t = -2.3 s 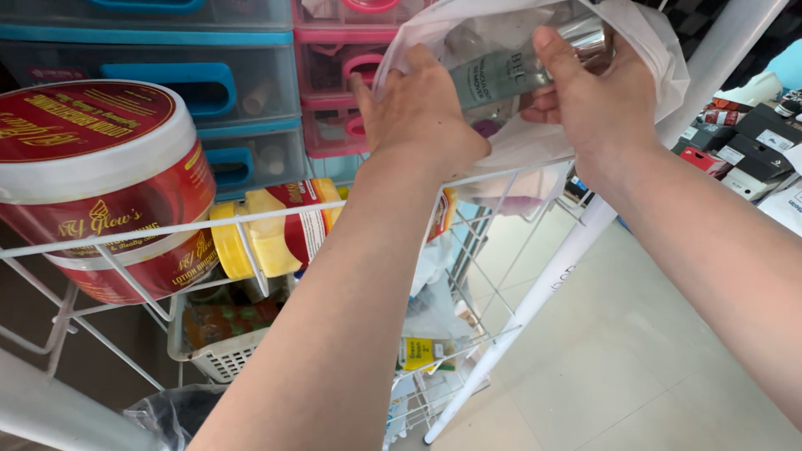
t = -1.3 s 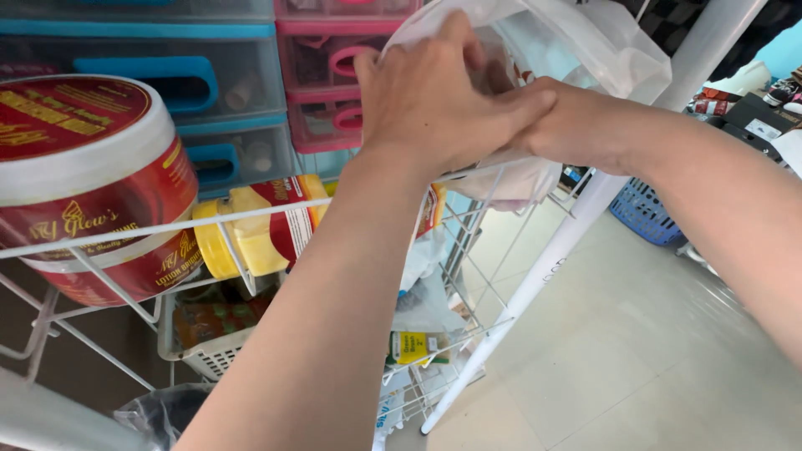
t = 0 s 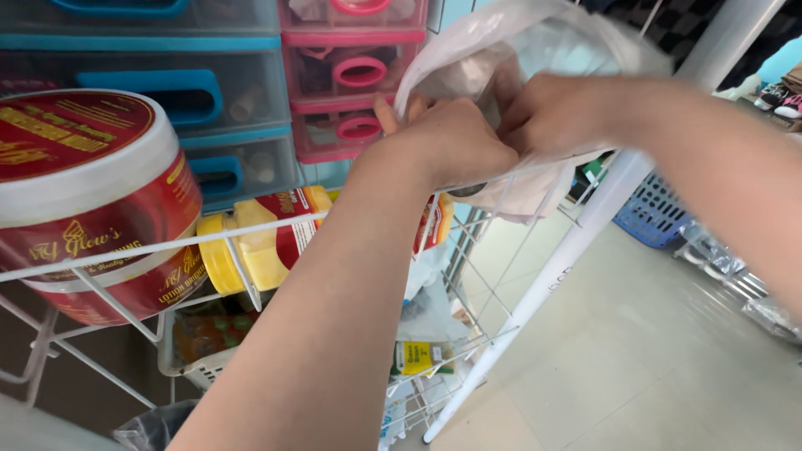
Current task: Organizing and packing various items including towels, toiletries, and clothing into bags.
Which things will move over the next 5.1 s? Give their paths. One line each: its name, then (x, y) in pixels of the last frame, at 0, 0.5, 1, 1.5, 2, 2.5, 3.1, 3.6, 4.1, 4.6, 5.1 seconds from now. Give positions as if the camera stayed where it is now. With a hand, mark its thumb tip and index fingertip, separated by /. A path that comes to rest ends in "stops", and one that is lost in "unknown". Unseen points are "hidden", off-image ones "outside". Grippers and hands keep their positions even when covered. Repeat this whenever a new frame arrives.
pink hair claw clip: hidden hidden hidden hidden hidden (493, 107) (495, 115) (515, 103) (526, 106) (490, 99) (473, 89)
white plastic bag: (533, 81) (534, 101) (540, 100) (534, 93) (535, 100) (540, 102) (536, 103) (553, 95) (562, 92) (518, 95) (488, 96)
left hand: (507, 164)/(478, 163) (503, 175)/(500, 156) (525, 164)/(482, 147) (517, 169)/(481, 151) (509, 172)/(472, 157) (532, 125)/(476, 92) (497, 147)/(488, 98) (507, 137)/(511, 93) (517, 128)/(522, 92) (510, 105)/(479, 41) (503, 90)/(440, 9)
right hand: (514, 159)/(500, 154) (553, 171)/(549, 182) (529, 160)/(510, 155) (530, 176)/(525, 162) (543, 167)/(539, 152) (520, 95)/(522, 101) (526, 122)/(492, 86) (537, 132)/(536, 69) (541, 136)/(549, 110) (593, 42)/(575, 1) (510, 77)/(493, 32)

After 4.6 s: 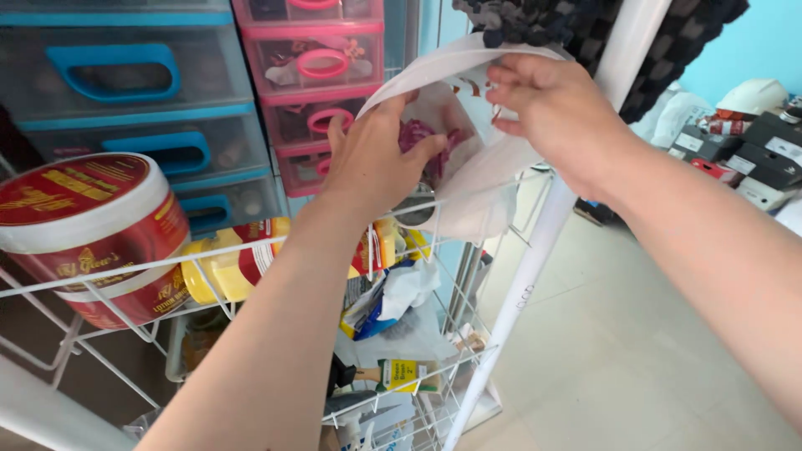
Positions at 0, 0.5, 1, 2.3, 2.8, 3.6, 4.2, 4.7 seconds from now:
pink hair claw clip: (424, 140) (407, 133) (419, 159) (388, 222) outside hidden hidden hidden
white plastic bag: (470, 132) (445, 134) (454, 134) (450, 128) (450, 128) hidden hidden hidden
left hand: (437, 145)/(412, 96) (430, 133)/(374, 75) (426, 132)/(365, 88) (414, 227)/(363, 193) outside unknown
right hand: (497, 93)/(488, 60) (443, 121)/(431, 85) (468, 165)/(438, 179) (401, 272)/(428, 185) outside unknown

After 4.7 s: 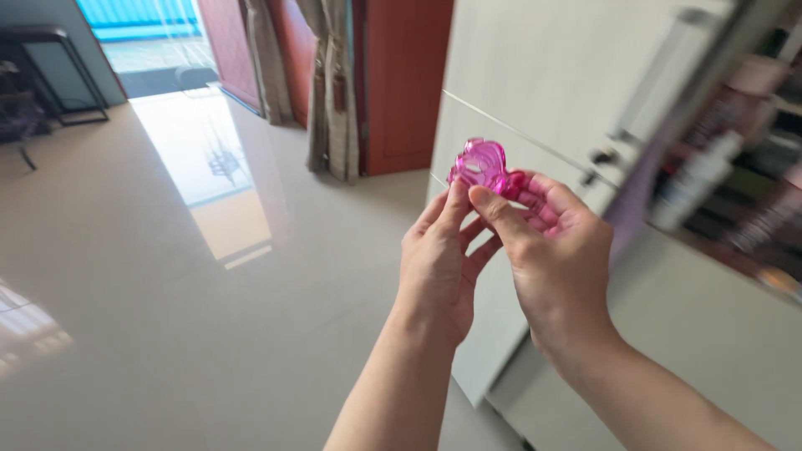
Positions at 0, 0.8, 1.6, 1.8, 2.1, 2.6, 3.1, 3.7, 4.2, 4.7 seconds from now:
pink hair claw clip: (485, 170) (317, 36) (324, 7) (328, 5) outside outside outside outside outside hidden
left hand: (456, 186)/(477, 181) (322, 60)/(338, 62) (328, 24)/(336, 26) (330, 22)/(339, 24) (329, 7)/(342, 15) outside/(353, 2) outside (352, 5)/(354, 6) (323, 10)/(324, 11) (270, 11)/(268, 13)
right hand: (480, 189)/(492, 178) (322, 52)/(334, 54) (324, 18)/(330, 25) (328, 15)/(334, 22) (331, 1)/(335, 6) outside outside outside (315, 6)/(324, 2) (259, 3)/(258, 3)

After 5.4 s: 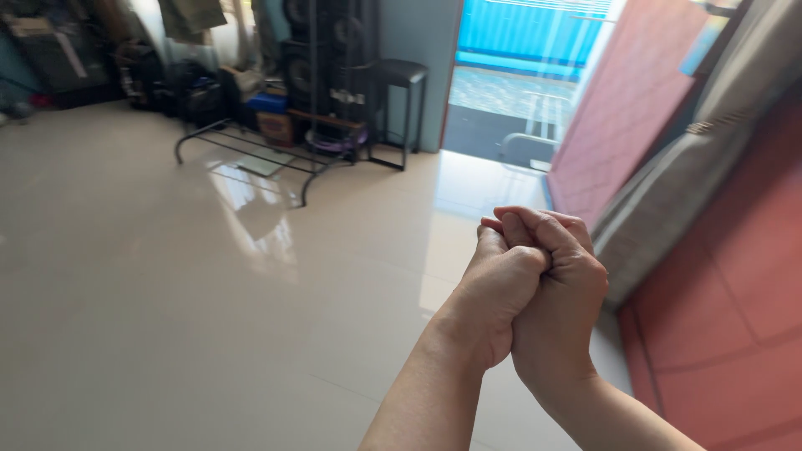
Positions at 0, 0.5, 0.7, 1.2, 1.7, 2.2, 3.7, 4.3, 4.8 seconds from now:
left hand: (543, 263)/(534, 226) (315, 146)/(325, 135) (275, 120)/(287, 111) (205, 70)/(210, 64) (151, 42)/(157, 36) (113, 21)/(120, 16) outside outside outside
right hand: (507, 232)/(503, 212) (292, 128)/(294, 115) (251, 105)/(248, 94) (180, 54)/(182, 51) (130, 30)/(131, 29) (98, 13)/(97, 11) outside outside outside

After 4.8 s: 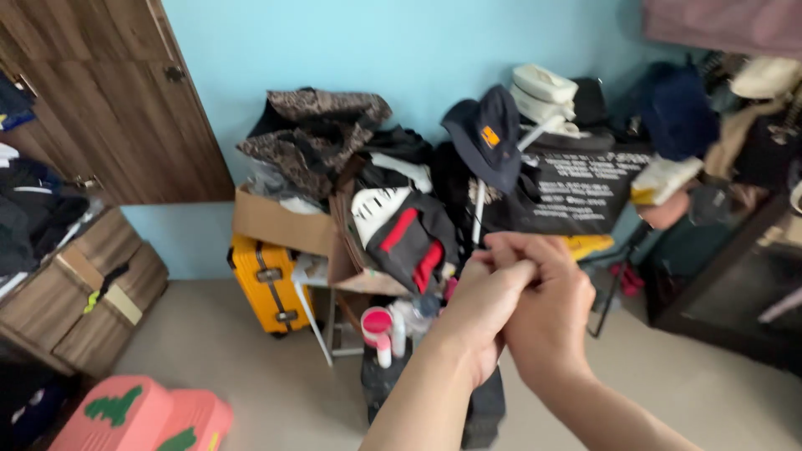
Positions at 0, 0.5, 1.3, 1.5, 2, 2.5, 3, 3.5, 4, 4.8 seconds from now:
leopard print bag: (313, 138) (313, 138) (313, 138) (313, 138) (313, 138) (313, 138) (313, 138) (331, 129) (324, 123) (284, 110)
dark gray leather bag: (399, 142) (399, 142) (399, 142) (399, 142) (399, 142) (399, 142) (399, 142) (413, 136) (400, 121) (345, 76)
black, white and red bag: (403, 236) (403, 236) (403, 236) (403, 236) (408, 210) (405, 178) (399, 189) (399, 187) (392, 184) (395, 196)
left hand: (534, 266)/(540, 260) (368, 163)/(383, 175) (365, 180)/(361, 200) (375, 181)/(371, 204) (382, 190)/(382, 194) (394, 147)/(387, 153) (387, 134)/(399, 119) (392, 156)/(401, 150) (371, 141)/(377, 135) (325, 75)/(326, 65)
right hand: (495, 246)/(499, 241) (374, 172)/(371, 168) (348, 192)/(407, 203) (359, 208)/(419, 199) (368, 194)/(415, 185) (374, 156)/(411, 150) (357, 177)/(392, 158) (357, 177)/(395, 161) (358, 172)/(389, 160) (371, 180)/(390, 177)

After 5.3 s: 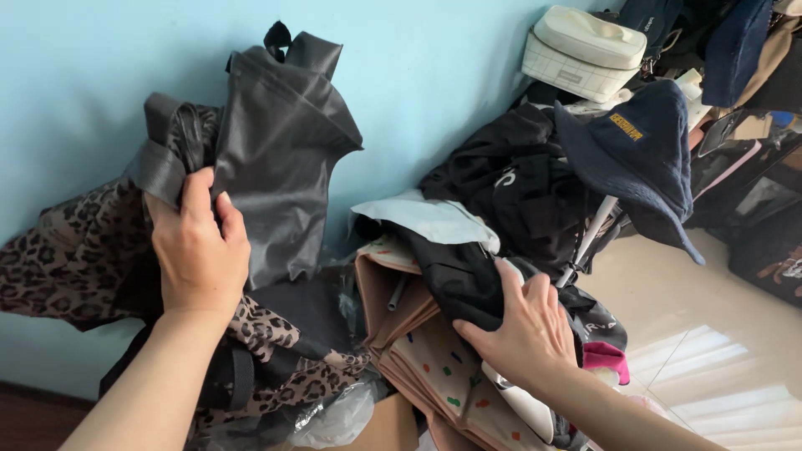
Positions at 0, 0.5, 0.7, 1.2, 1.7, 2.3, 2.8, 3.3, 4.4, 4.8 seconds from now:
dark gray leather bag: (276, 163) (284, 169) (290, 168) (291, 172) (293, 172) (295, 177) (298, 177) (296, 176) (301, 178) (335, 199)
black, white and red bag: (495, 313) (485, 304) (499, 299) (511, 291) (510, 295) (502, 299) (502, 300) (504, 304) (508, 303) (516, 320)
left hand: (223, 196)/(211, 173) (235, 200)/(220, 169) (238, 200)/(223, 171) (237, 204)/(224, 177) (239, 206)/(230, 179) (243, 209)/(235, 182) (245, 210)/(236, 182) (246, 212)/(236, 183) (250, 214)/(241, 185) (275, 223)/(314, 159)
right hand: (461, 329)/(506, 258) (433, 293)/(449, 213) (439, 286)/(449, 247) (484, 259)/(478, 233) (465, 272)/(461, 243) (460, 279)/(459, 248) (460, 280)/(458, 249) (463, 287)/(461, 256) (461, 289)/(464, 263) (465, 268)/(478, 258)

